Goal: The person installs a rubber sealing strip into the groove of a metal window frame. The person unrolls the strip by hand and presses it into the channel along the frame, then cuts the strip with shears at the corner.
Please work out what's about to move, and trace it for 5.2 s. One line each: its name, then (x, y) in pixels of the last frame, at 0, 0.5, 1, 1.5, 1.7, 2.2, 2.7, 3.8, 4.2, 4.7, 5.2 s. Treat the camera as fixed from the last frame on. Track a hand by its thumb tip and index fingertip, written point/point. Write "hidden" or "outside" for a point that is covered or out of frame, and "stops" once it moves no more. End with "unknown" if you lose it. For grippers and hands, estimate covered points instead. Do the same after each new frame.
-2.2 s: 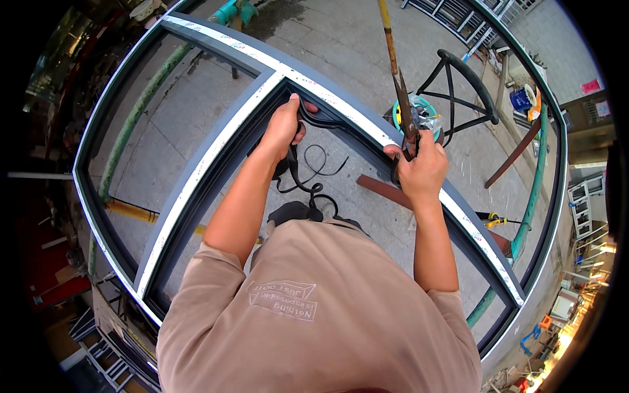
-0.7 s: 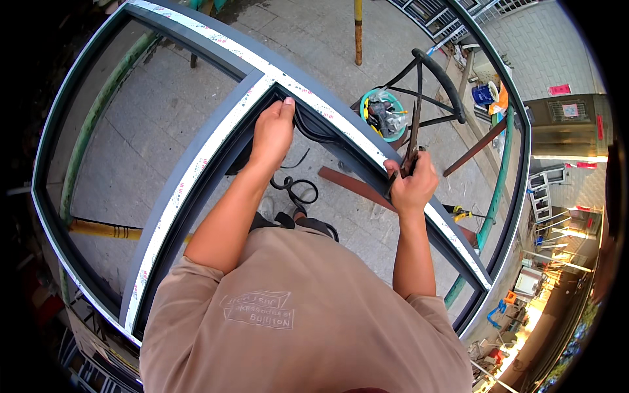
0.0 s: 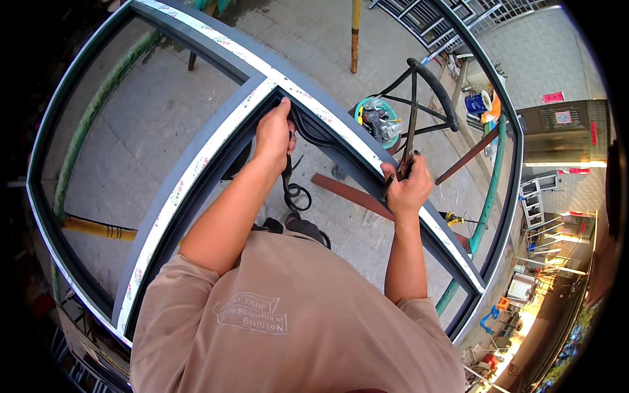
rusty metal shears: (407, 155) (407, 158) (405, 157) (405, 157) (404, 157) (403, 157) (407, 154) (406, 158) (392, 152) (381, 153) (383, 145)
short black rubber sealing strip: (310, 137) (315, 141) (314, 138) (314, 139) (312, 139) (318, 142) (318, 140) (314, 137) (309, 138) (318, 142) (322, 141)
long black rubber sealing strip: (288, 182) (290, 188) (297, 185) (300, 179) (299, 184) (300, 184) (289, 197) (295, 180) (296, 172) (306, 190) (296, 187)
left hand: (285, 98)/(297, 118) (290, 105)/(287, 119) (291, 112)/(288, 131) (288, 110)/(290, 127) (287, 116)/(287, 136) (295, 117)/(296, 135) (302, 118)/(301, 130) (268, 100)/(287, 119) (265, 103)/(273, 112) (287, 125)/(285, 138) (282, 116)/(274, 136)
right hand: (377, 165)/(404, 163) (376, 166)/(402, 167) (375, 166)/(402, 162) (372, 169)/(401, 165) (373, 167)/(401, 163) (372, 167)/(400, 162) (379, 162)/(403, 162) (377, 165)/(403, 162) (367, 165)/(396, 163) (365, 171)/(394, 163) (368, 170)/(396, 162)

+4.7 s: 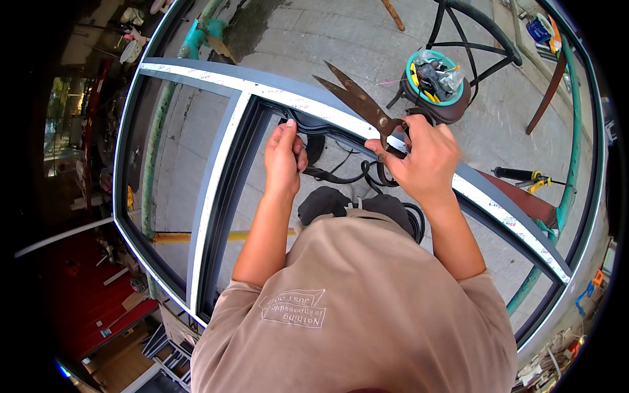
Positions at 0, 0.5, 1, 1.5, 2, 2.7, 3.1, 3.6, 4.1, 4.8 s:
rusty metal shears: (381, 120) (373, 111) (499, 198) (325, 187) (258, 174) (294, 158) (303, 137) (296, 130) stops
short black rubber sealing strip: (313, 129) (327, 124) (304, 124) (304, 124) (304, 124) (297, 115) (303, 115) (302, 114) (304, 113) (307, 114)
long black rubber sealing strip: (329, 177) (327, 174) (341, 189) (315, 201) (274, 195) (282, 195) (310, 181) (288, 179) stops
left hand: (289, 119)/(294, 132) (286, 111)/(288, 132) (279, 109)/(296, 130) (282, 165)/(314, 158) (248, 152)/(267, 172) (294, 143)/(304, 148) (298, 119)/(307, 129) (295, 110)/(302, 123) (291, 111)/(307, 117) (292, 111)/(308, 117)
right hand: (368, 147)/(402, 128) (364, 147)/(404, 126) (472, 215)/(492, 220) (344, 214)/(356, 186) (290, 196)/(294, 169) (310, 124)/(326, 86) (313, 112)/(328, 85) (310, 120)/(329, 82) (312, 109)/(327, 82) (318, 116)/(324, 76)

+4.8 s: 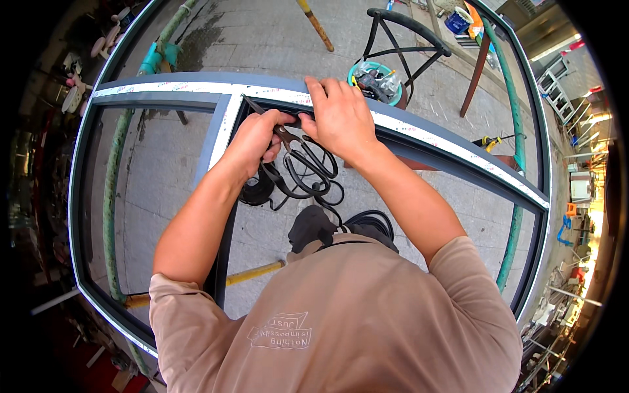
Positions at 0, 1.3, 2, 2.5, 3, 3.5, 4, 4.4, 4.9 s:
short black rubber sealing strip: (297, 118) (297, 119) (298, 118) (302, 118) (305, 119) (305, 118) (299, 119) (294, 119) (280, 117)
left hand: (282, 116)/(295, 123) (282, 116)/(294, 125) (283, 114)/(293, 125) (285, 115)/(294, 126) (285, 115)/(289, 129) (287, 115)/(289, 130) (279, 114)/(290, 123) (273, 112)/(285, 120) (273, 117)/(282, 126)
right hand: (306, 120)/(311, 79) (307, 122)/(312, 85) (304, 117)/(312, 81) (314, 119)/(326, 84) (320, 123)/(325, 85) (318, 119)/(325, 85) (315, 122)/(326, 87) (307, 117)/(318, 85) (289, 116)/(293, 81)

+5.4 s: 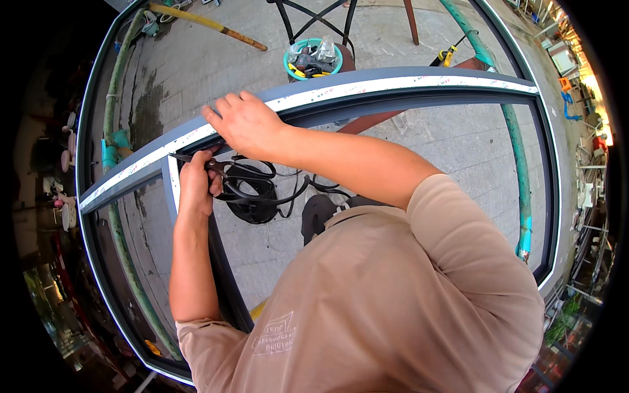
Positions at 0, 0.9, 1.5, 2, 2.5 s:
rusty metal shears: (214, 165) (222, 165) (298, 179) (420, 192) (493, 202)
short black rubber sealing strip: (216, 147) (234, 140) stops
long black rubber sealing strip: (270, 201) (265, 202) (297, 203) (385, 186) (465, 208)
left hand: (207, 151)/(217, 155) (213, 150)/(224, 152) (274, 172)/(275, 170) (392, 183)/(397, 177) (374, 212)/(381, 205)
right hand: (230, 133)/(214, 108) (284, 138)/(266, 102) (320, 197)/(326, 189) (369, 180)/(360, 195) (485, 190)/(484, 197)

